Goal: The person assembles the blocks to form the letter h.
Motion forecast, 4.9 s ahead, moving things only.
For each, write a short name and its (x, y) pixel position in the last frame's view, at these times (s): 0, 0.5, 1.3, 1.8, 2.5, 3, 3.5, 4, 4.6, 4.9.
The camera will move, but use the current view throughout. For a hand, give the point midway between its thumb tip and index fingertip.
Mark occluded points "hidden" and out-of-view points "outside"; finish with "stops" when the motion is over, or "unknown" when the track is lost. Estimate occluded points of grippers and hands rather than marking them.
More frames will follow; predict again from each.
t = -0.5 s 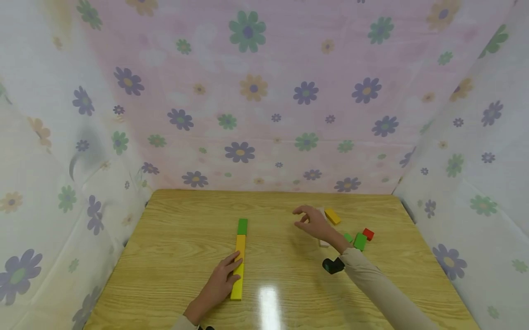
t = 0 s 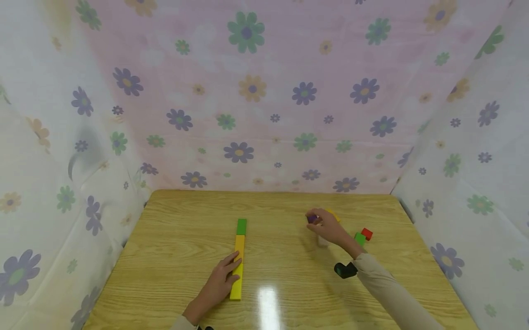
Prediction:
green rectangular block: (360, 239) (360, 239) (360, 239) (360, 239) (358, 241) (358, 241) (355, 238) (348, 234) (329, 226) (319, 221)
right hand: (311, 222) (325, 223) (346, 227) (357, 234) (360, 242) (361, 244) (358, 239) (351, 234) (332, 228) (322, 224)

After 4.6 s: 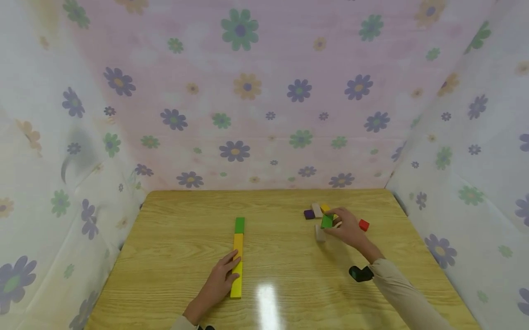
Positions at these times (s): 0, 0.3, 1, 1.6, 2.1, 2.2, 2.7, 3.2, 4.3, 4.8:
green rectangular block: (327, 222) (317, 218) (295, 210) (279, 206) (268, 204) (266, 204) (256, 203) (251, 207) (240, 211) (240, 213)
right hand: (330, 224) (320, 220) (296, 212) (280, 208) (270, 206) (268, 205) (258, 205) (253, 209) (242, 211) (241, 213)

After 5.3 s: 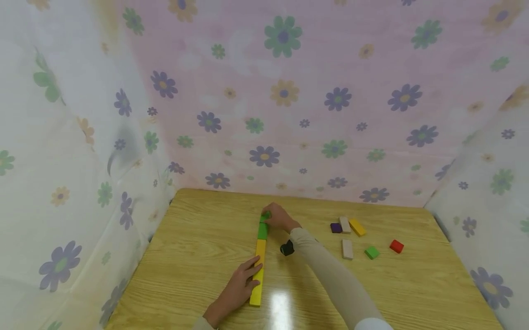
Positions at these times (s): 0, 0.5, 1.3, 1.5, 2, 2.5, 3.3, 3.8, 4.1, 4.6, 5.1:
right hand: (267, 219) (273, 219) (288, 216) (297, 218) (320, 227) (334, 234) (354, 245) (361, 251) (362, 253) (354, 248) (350, 248)

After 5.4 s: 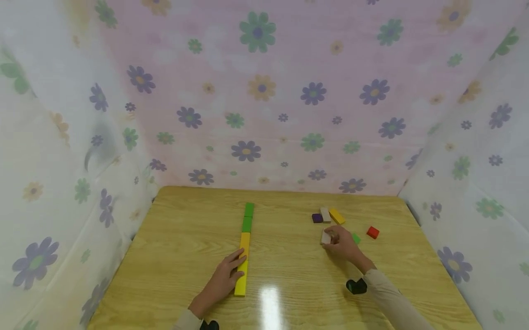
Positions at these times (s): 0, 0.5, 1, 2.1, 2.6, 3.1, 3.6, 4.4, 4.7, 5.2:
plain wooden rectangular block: (326, 237) (322, 239) (316, 245) (298, 267) (291, 277) (288, 285) stops
right hand: (330, 239) (326, 242) (319, 246) (300, 268) (293, 280) (290, 288) stops

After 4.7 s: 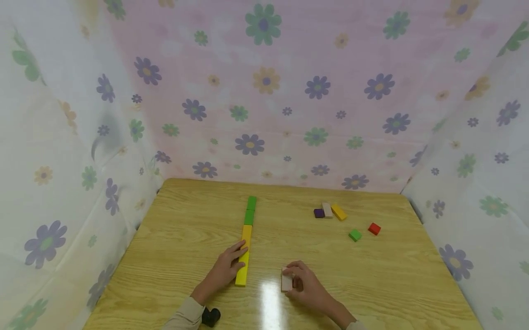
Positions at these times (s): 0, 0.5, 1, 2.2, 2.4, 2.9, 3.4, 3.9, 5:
right hand: (288, 284) (289, 281) (305, 263) (326, 225) (327, 221) (327, 214) (330, 211) stops

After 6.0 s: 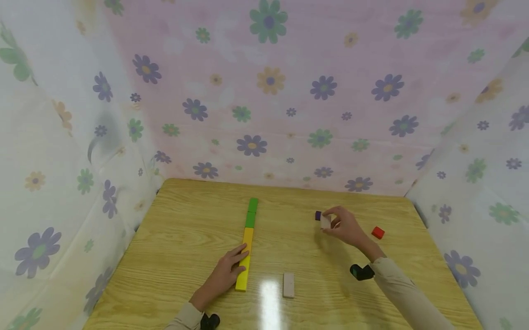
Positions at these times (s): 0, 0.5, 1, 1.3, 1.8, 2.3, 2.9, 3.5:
plain wooden rectangular block: (326, 222) (322, 226) (317, 232) (313, 236) (307, 245) (302, 253) (295, 262) (292, 264)
right hand: (327, 224) (323, 227) (318, 234) (314, 238) (308, 247) (302, 256) (295, 265) (293, 265)

